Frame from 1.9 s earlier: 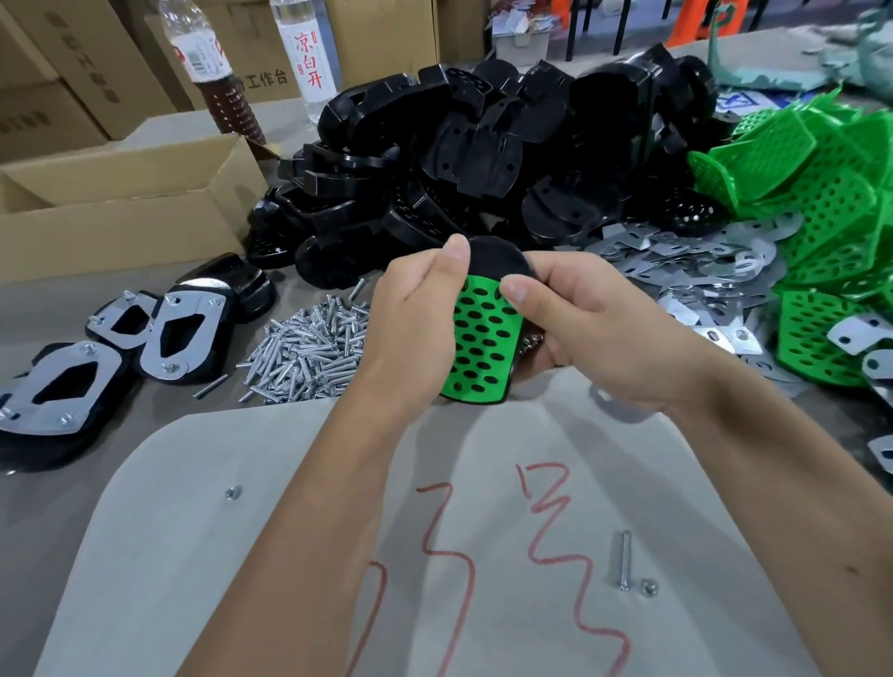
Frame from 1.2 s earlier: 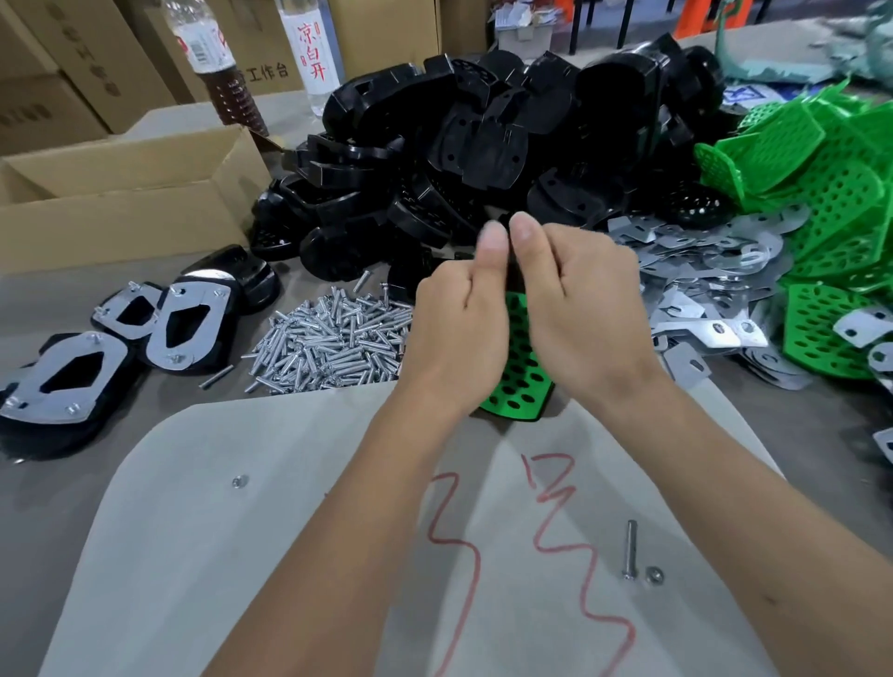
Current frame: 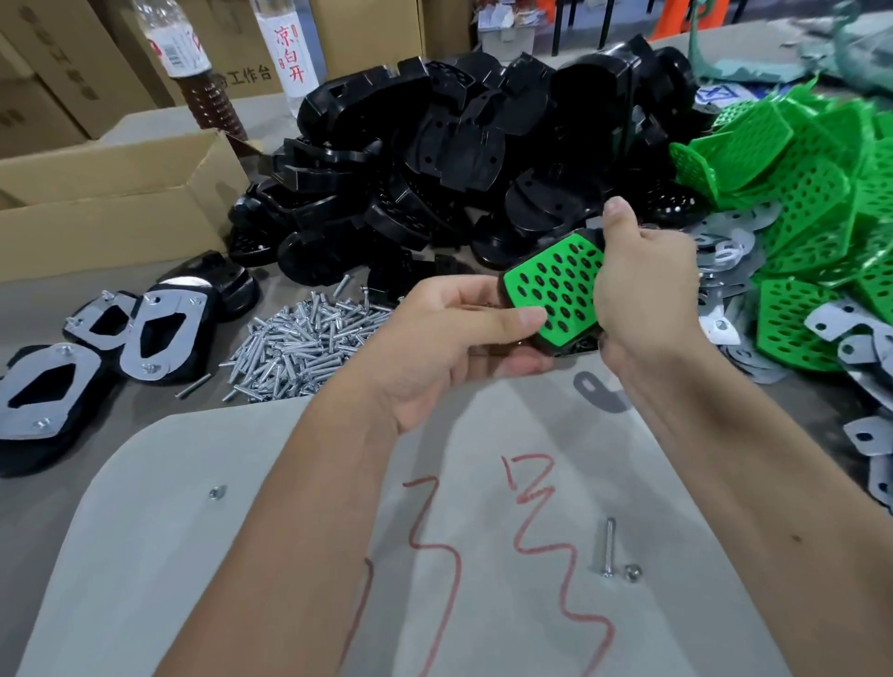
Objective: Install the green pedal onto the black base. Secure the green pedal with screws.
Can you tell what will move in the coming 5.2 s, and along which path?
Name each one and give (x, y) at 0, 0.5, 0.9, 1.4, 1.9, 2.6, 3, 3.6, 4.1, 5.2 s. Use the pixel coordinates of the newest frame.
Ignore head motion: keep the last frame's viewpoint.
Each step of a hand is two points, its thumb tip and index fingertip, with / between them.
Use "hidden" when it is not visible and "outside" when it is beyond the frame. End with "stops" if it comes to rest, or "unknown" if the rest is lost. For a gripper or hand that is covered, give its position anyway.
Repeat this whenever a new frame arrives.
black plastic base: (565, 290) (548, 287) (517, 308) (474, 258) (474, 264) (451, 274) (330, 260) (315, 256) (319, 256) (416, 285)
green perforated pedal: (558, 289) (538, 287) (504, 322) (463, 286) (467, 294) (453, 291) (336, 268) (323, 264) (326, 264) (413, 306)
left hand: (544, 328)/(544, 314) (509, 318)/(522, 299) (493, 284)/(498, 295) (447, 245)/(450, 246) (441, 249)/(463, 251) (472, 280)/(455, 257) (347, 252)/(327, 236) (326, 248)/(313, 233) (332, 248)/(312, 235) (431, 301)/(420, 265)
right hand: (614, 199)/(629, 262) (544, 207)/(536, 264) (511, 244)/(533, 297) (495, 259)/(476, 257) (507, 255)/(486, 263) (538, 221)/(546, 259) (393, 348)/(399, 337) (382, 362)/(391, 350) (351, 367)/(388, 313) (462, 275)/(463, 265)

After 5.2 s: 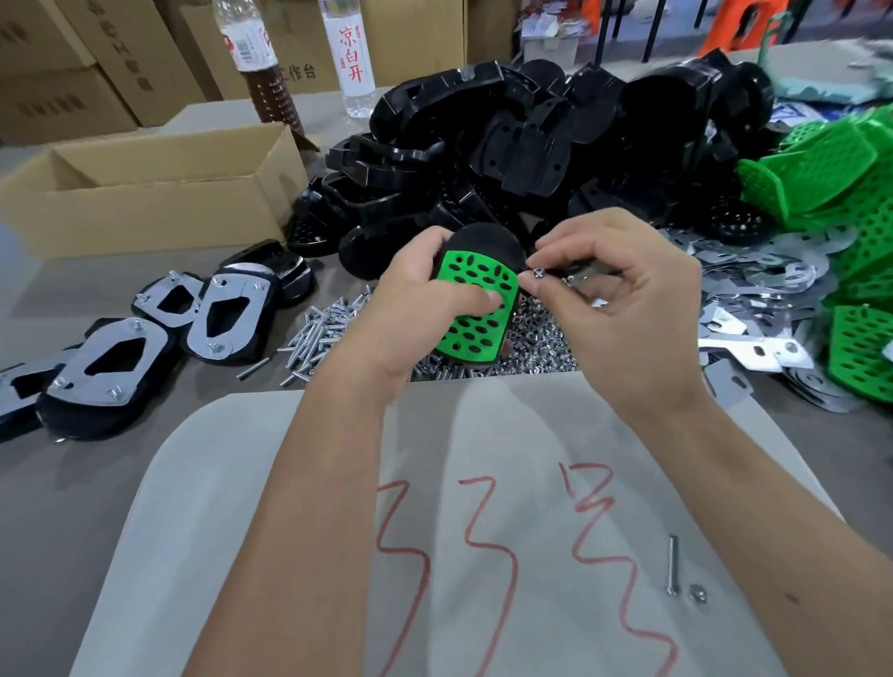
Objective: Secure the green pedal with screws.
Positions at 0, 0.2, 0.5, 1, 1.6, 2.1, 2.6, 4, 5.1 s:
black plastic base: (479, 286) (485, 286) (491, 293) (495, 298) (512, 271) (515, 282) (523, 258) (415, 257) (521, 244)
green perforated pedal: (474, 307) (483, 305) (490, 308) (497, 309) (513, 288) (519, 301) (520, 287) (423, 275) (530, 259)
silver screw: (539, 274) (537, 263) (518, 265) (514, 265) (530, 248) (543, 252) hidden (428, 231) hidden
left hand: (494, 303)/(483, 266) (506, 304)/(493, 267) (511, 302)/(501, 274) (507, 285)/(513, 282) (523, 268)/(503, 256) (532, 265)/(513, 255) (541, 257)/(525, 229) (412, 235)/(413, 235) (525, 275)/(513, 224)
right hand: (529, 279)/(533, 270) (532, 273)/(535, 254) (538, 268)/(537, 252) (536, 272)/(532, 262) (554, 260)/(548, 267) (547, 251)/(545, 248) (553, 240)/(542, 254) (475, 338)/(471, 324) (560, 240)/(556, 250)

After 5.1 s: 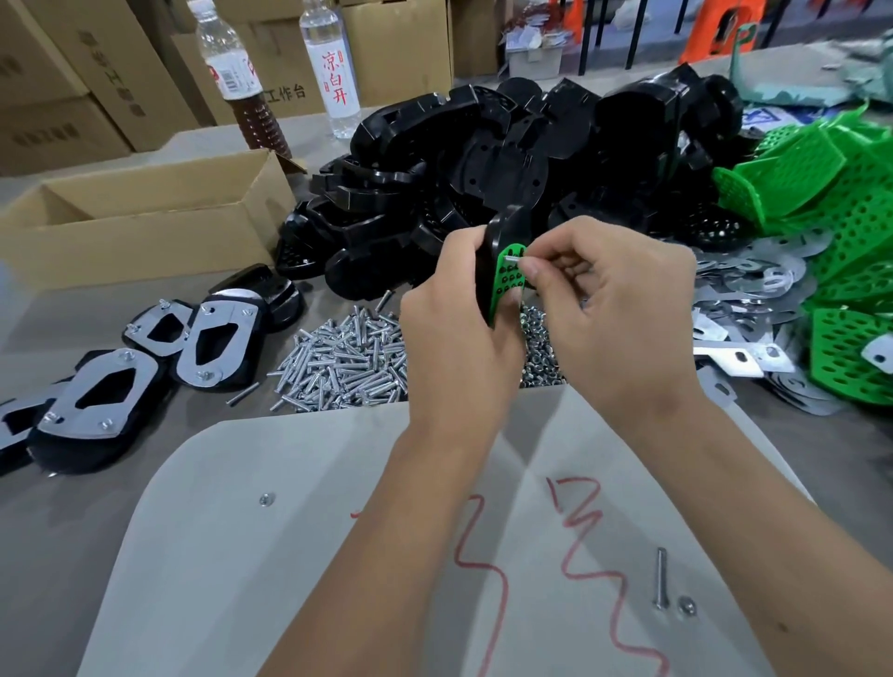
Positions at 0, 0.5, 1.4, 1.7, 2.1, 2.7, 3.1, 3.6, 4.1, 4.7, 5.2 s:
black plastic base: (500, 262) (501, 268) (412, 271) (404, 275) (406, 259) (422, 255) (453, 260) (470, 258) (478, 244) (477, 249) (440, 283)
green perforated pedal: (509, 276) (508, 290) (419, 285) (412, 288) (414, 269) (431, 263) (460, 271) (479, 272) (487, 254) (486, 260) hidden
silver screw: hidden hidden (422, 239) (410, 247) (410, 227) (428, 221) (459, 230) (486, 234) (480, 207) (478, 213) (460, 234)
silver screw: (513, 260) (507, 272) hidden hidden (373, 250) (390, 243) (423, 245) (453, 245) (443, 238) stops
silver screw: hidden hidden hidden hidden hidden (513, 286) (493, 293) (496, 296) hidden hidden (475, 296)
left hand: (505, 292)/(491, 243) (508, 291)/(506, 256) (385, 250)/(397, 255) (370, 250)/(387, 265) (411, 273)/(394, 252) (415, 253)/(401, 240) (474, 296)/(429, 242) (487, 291)/(452, 232) (473, 271)/(452, 237) (474, 273)/(462, 246) (412, 250)/(447, 251)
right hand: (536, 257)/(533, 268) (508, 272)/(514, 263) (513, 297)/(507, 314) (433, 378)/(452, 361) (448, 353)/(469, 352) (516, 289)/(497, 292) (509, 289)/(509, 294) (508, 297)/(512, 312) (503, 267)/(534, 268) (512, 293)/(517, 280) (491, 329)/(464, 278)

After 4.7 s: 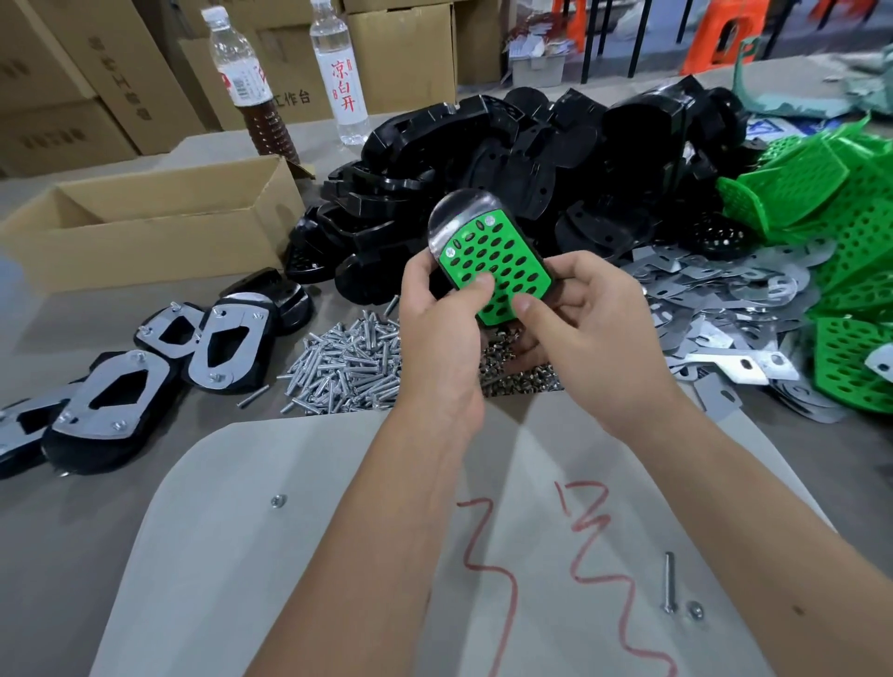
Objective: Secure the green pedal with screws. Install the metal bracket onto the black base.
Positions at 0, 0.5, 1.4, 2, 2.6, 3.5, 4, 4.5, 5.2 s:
black plastic base: (487, 255) (450, 289) (473, 285) (655, 311) (795, 345) (606, 312) (515, 318) (519, 314) (523, 307)
silver screw: (488, 221) (471, 241) (440, 277) (620, 282) (766, 306) (573, 286) (490, 294) (500, 285) (507, 285)
silver screw: (451, 251) (448, 248) (476, 247) (677, 264) (831, 303) (623, 274) (530, 283) (546, 276) (551, 285)
silver screw: hidden (485, 301) (510, 322) (685, 355) (827, 394) (626, 358) (544, 351) hidden hidden
L-shaped metal bracket: hidden hidden hidden hidden hidden (780, 219) (583, 276) (552, 306) (551, 311)
left hand: (484, 279)/(472, 253) (423, 256)/(456, 257) (474, 276)/(473, 259) (664, 298)/(661, 274) (816, 341)/(811, 319) (616, 309)/(616, 284) (505, 319)/(524, 308) (511, 322)/(502, 312) (511, 315)/(505, 298)
right hand: (521, 300)/(526, 286) (500, 335)/(474, 284) (522, 295)/(517, 298) (713, 252)/(714, 293) (851, 354)/outside (757, 199)/(765, 222) (594, 264)/(572, 265) (553, 287)/(547, 285) (541, 298)/(565, 299)

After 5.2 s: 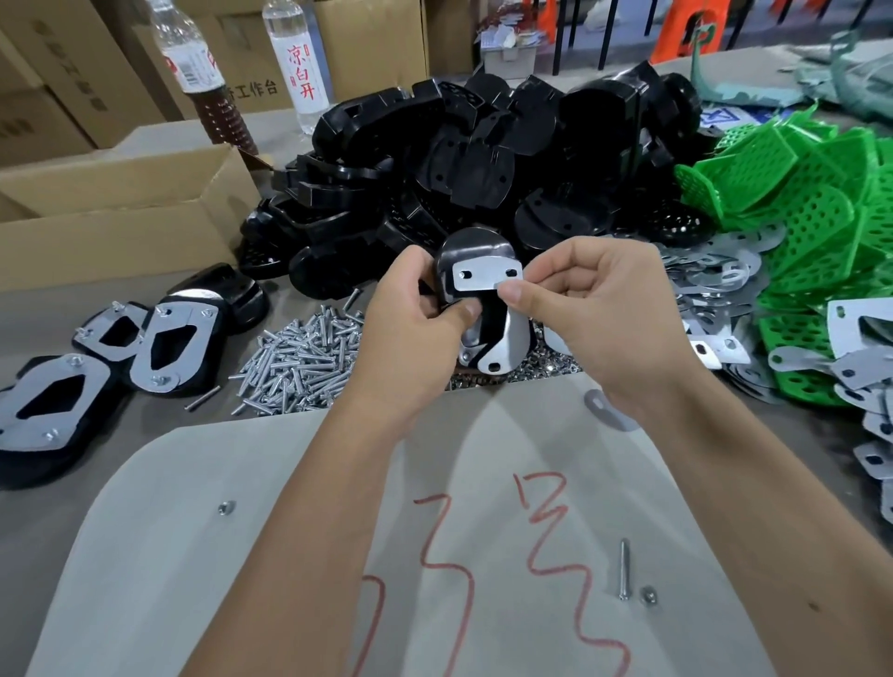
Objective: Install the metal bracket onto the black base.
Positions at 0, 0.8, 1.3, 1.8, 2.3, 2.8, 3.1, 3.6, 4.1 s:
black plastic base: (481, 297) (493, 295) (488, 302) (460, 291) (474, 297) (474, 283) (483, 271) (492, 281) (492, 275)
silver screw: (465, 275) (476, 275) (466, 278) (440, 269) (446, 269) (446, 258) (464, 241) (464, 254) (466, 249)
silver screw: (509, 274) (521, 268) (509, 271) (481, 261) (485, 262) (488, 244) (501, 238) (505, 246) (507, 238)
silver screw: hidden hidden hidden hidden (499, 326) (508, 318) (508, 308) (510, 317) (514, 322)
L-shaped metal bracket: (508, 300) (522, 296) (512, 299) (489, 287) (495, 282) (500, 269) (509, 262) stops
left hand: (470, 305)/(463, 288) (478, 302)/(478, 281) (480, 312)/(469, 295) (458, 302)/(442, 295) (478, 329)/(459, 304) (488, 323)/(469, 282) (476, 293)/(468, 260) (519, 347)/(509, 317) (524, 348)/(512, 320)
right hand: (498, 287)/(522, 288) (518, 275)/(537, 292) (503, 279)/(540, 285) (496, 309)/(513, 332) (508, 291)/(515, 319) (518, 277)/(526, 307) (523, 272)/(523, 302) (530, 277)/(524, 308) (536, 276)/(528, 307)

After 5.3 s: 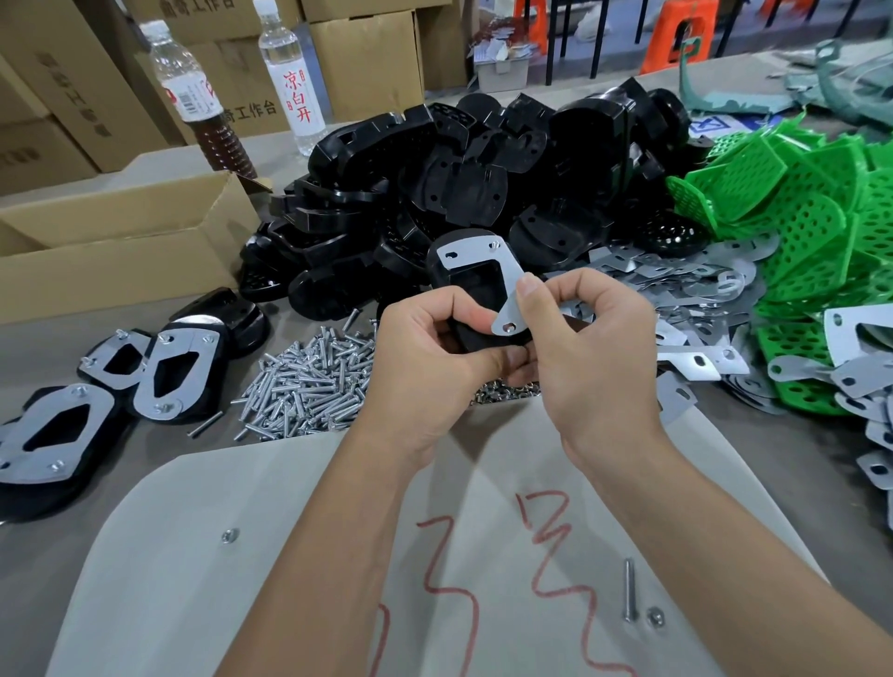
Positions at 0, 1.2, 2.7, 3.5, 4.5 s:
black plastic base: (479, 289) (485, 288) (489, 280) (486, 324) (486, 308)
silver screw: (449, 255) (462, 252) (468, 250) (464, 313) (460, 307)
silver screw: (493, 247) (504, 246) (509, 229) (498, 280) (498, 271)
L-shaped metal bracket: (504, 272) (513, 270) (522, 257) (497, 296) (496, 286)
left hand: (527, 355)/(510, 335) (522, 360)/(492, 328) (512, 336)/(505, 278) (457, 299)/(484, 289) (436, 281)/(475, 298)
right hand: (527, 277)/(530, 314) (532, 270)/(542, 312) (550, 266)/(556, 303) (513, 294)/(516, 299) (512, 284)/(515, 288)

